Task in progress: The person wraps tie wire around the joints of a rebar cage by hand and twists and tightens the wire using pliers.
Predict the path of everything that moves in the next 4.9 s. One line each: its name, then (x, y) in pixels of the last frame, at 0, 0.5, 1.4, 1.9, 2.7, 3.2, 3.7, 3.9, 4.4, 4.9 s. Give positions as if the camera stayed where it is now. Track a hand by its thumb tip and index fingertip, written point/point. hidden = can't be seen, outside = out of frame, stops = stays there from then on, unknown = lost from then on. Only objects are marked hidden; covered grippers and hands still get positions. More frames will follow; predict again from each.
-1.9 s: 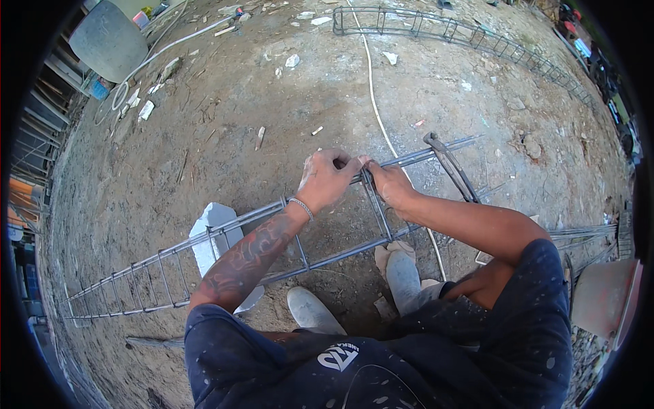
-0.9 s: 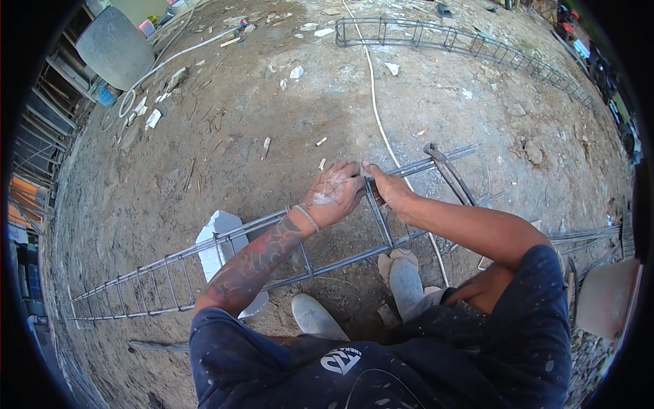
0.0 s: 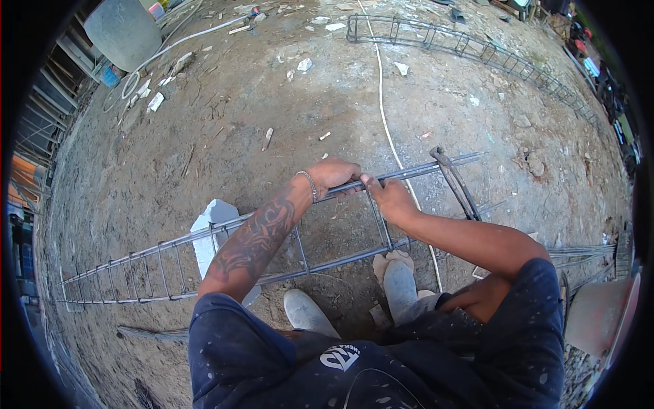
thin looped tie wire: (365, 182) (371, 183) (366, 181) (363, 184) (368, 181) (393, 206) (399, 196) (373, 175) (362, 136) (324, 155)
left hand: (363, 172)/(363, 184) (363, 176)/(360, 182) (363, 167)/(358, 167) (360, 179)/(350, 183) (358, 164)/(344, 160) (365, 163)/(357, 166) (367, 175)/(364, 171) (367, 173)/(365, 169) (367, 171)/(365, 167) (374, 197)/(372, 179)
right hand: (362, 178)/(379, 200) (380, 172)/(376, 194) (368, 175)/(374, 197) (366, 178)/(376, 197) (369, 168)/(375, 195) (371, 188)/(384, 199) (379, 184)/(387, 186) (390, 167)/(384, 181) (369, 140)/(378, 150) (337, 145)/(347, 143)

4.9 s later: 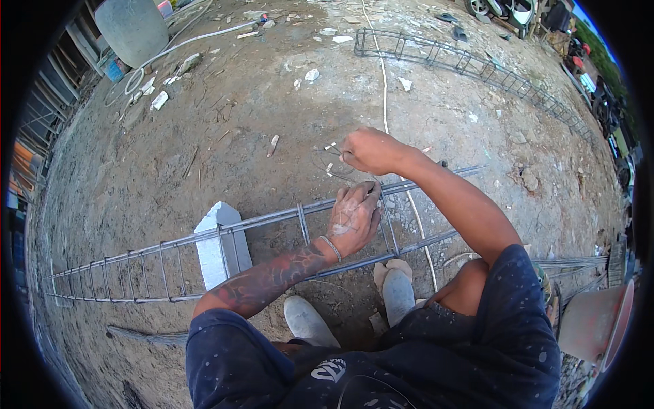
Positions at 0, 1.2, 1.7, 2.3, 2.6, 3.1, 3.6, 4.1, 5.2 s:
long steel pliers: (457, 190) (457, 190) (457, 190) (463, 180) (414, 147) (407, 117) (416, 118) (397, 137) (401, 123)
thin looped tie wire: (337, 164) (355, 171) (368, 185) (378, 196) (378, 196) (378, 196) (378, 196) (378, 196) (371, 206)
left hand: (381, 207)/(380, 189) (372, 179)/(367, 184) (372, 199)/(376, 184) (359, 154)/(360, 131) (446, 160)/(432, 119) (419, 97)/(404, 107) (384, 106)/(389, 120) (387, 116)/(392, 131) (415, 118)/(411, 137)
right hand: (346, 155)/(356, 154) (385, 185)/(385, 177) (387, 176)/(391, 168) (486, 203)/(490, 194) (472, 137)/(474, 125) (445, 95)/(432, 84) (461, 89)/(506, 82) (473, 83)/(470, 72) (438, 65)/(445, 59)

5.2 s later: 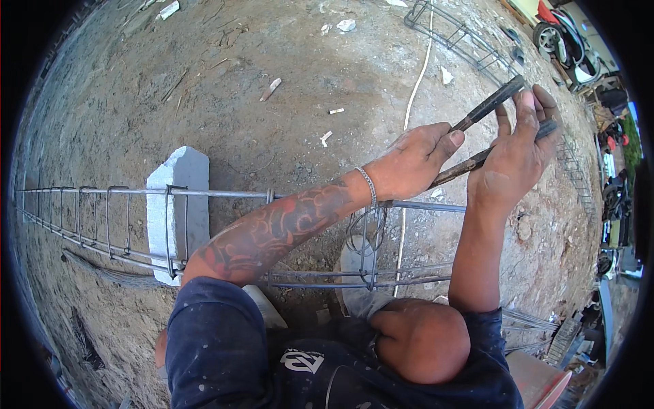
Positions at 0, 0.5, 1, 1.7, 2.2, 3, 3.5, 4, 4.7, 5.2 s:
long steel pliers: (460, 148) (454, 133) (442, 116) (431, 126) (396, 142) (370, 138) (402, 123) (407, 118) (440, 123) (445, 108)
thin looped tie wire: (366, 227) (389, 223) (436, 208) (373, 195) (351, 197) (353, 198) (348, 192) (372, 198) (391, 202) (441, 175)
left hand: (466, 137)/(446, 151) (473, 154)/(453, 172) (447, 134)/(423, 150) (443, 132)/(426, 145) (418, 140)/(406, 146) (394, 133)/(387, 138) (413, 140)/(404, 147) (421, 130)/(409, 139) (440, 137)/(415, 149) (446, 95)/(430, 104)
right hand: (535, 99)/(539, 93) (527, 46)/(491, 56) outside/(464, 29) (477, 56)/(461, 68) (416, 76)/(411, 90) (370, 68)/(366, 81) (424, 38)/(416, 58) (422, 29)/(413, 47) (492, 45)/(462, 52) (472, 13)/(429, 1)

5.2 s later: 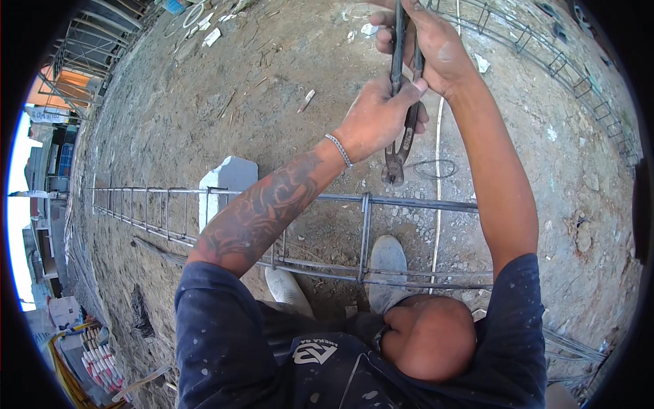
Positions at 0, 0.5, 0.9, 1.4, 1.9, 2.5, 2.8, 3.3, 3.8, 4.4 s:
long steel pliers: (404, 97) (439, 144) (413, 256) (465, 236) (441, 244) stops
thin looped tie wire: (427, 170) (432, 239) (370, 317) (368, 294) (367, 283) (368, 289) (320, 319) (218, 277) (283, 297) (299, 298)
left hand: (425, 83)/(419, 96) (385, 247)/(412, 210) (377, 338)/(395, 323) (332, 322)/(329, 309) (364, 270)/(362, 252) (364, 272)/(357, 275) (328, 303)/(337, 305) (215, 256)/(231, 272) (294, 320)/(290, 308) (322, 304)/(330, 288)
right hand: outside outside (541, 129)/(503, 128) (486, 163)/(477, 178) (477, 186)/(489, 184) (411, 222)/(420, 210) (320, 289)/(331, 266) (259, 259)/(267, 261) (297, 248)/(307, 254) (305, 253)/(318, 255)

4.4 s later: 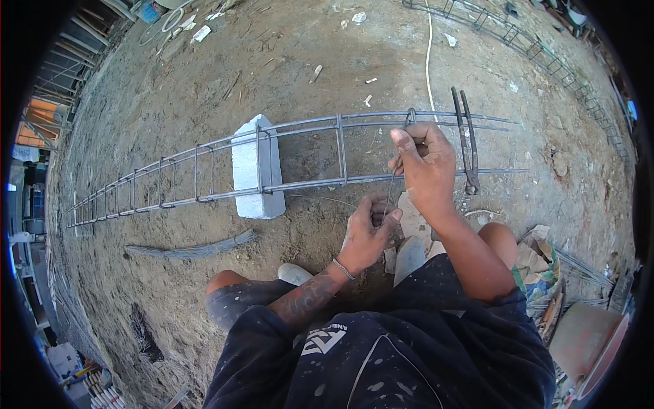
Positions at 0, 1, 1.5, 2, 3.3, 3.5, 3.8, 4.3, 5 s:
thin looped tie wire: (394, 179) (439, 156) (416, 211) (370, 203) (346, 179) stops
left hand: (395, 206)/(392, 198) (370, 142)/(342, 139) (357, 150)/(348, 161) (350, 147)/(334, 147) (341, 188)/(336, 170) (341, 179)/(336, 166) (342, 176)/(330, 166) (341, 177)/(330, 165) (344, 178)/(335, 170)
right hand: (397, 131)/(402, 139) (443, 134)/(435, 131) (426, 183)/(422, 177) (367, 196)/(368, 193) (354, 172)/(360, 176) (352, 173)/(361, 176) (354, 167)/(362, 177) (350, 170)/(362, 176) (356, 165)/(361, 174)

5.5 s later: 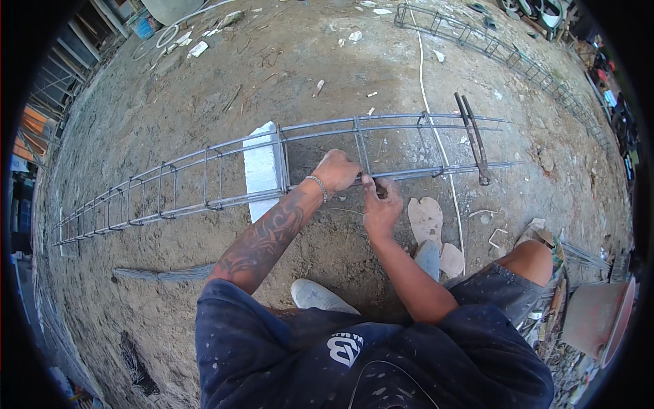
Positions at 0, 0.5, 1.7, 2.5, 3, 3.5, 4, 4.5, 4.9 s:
thin looped tie wire: (363, 179) (363, 179) (371, 181) (368, 178) (373, 167) (351, 166) (369, 177) stops
left hand: (360, 170)/(356, 178) (361, 168)/(357, 169) (365, 176)/(362, 170) (363, 172)/(362, 167) (368, 187)/(370, 180) (369, 176)/(362, 166) (368, 181)/(364, 176) (346, 186)/(344, 168) (463, 161)/(459, 156)
right hand: (366, 178)/(373, 183) (367, 179)/(375, 184) (372, 184)/(371, 184) (376, 177)/(379, 187) (382, 164)/(382, 158) (361, 164)/(355, 153) (390, 104)/(396, 93) (475, 142)/(466, 139) (477, 159)/(474, 136)

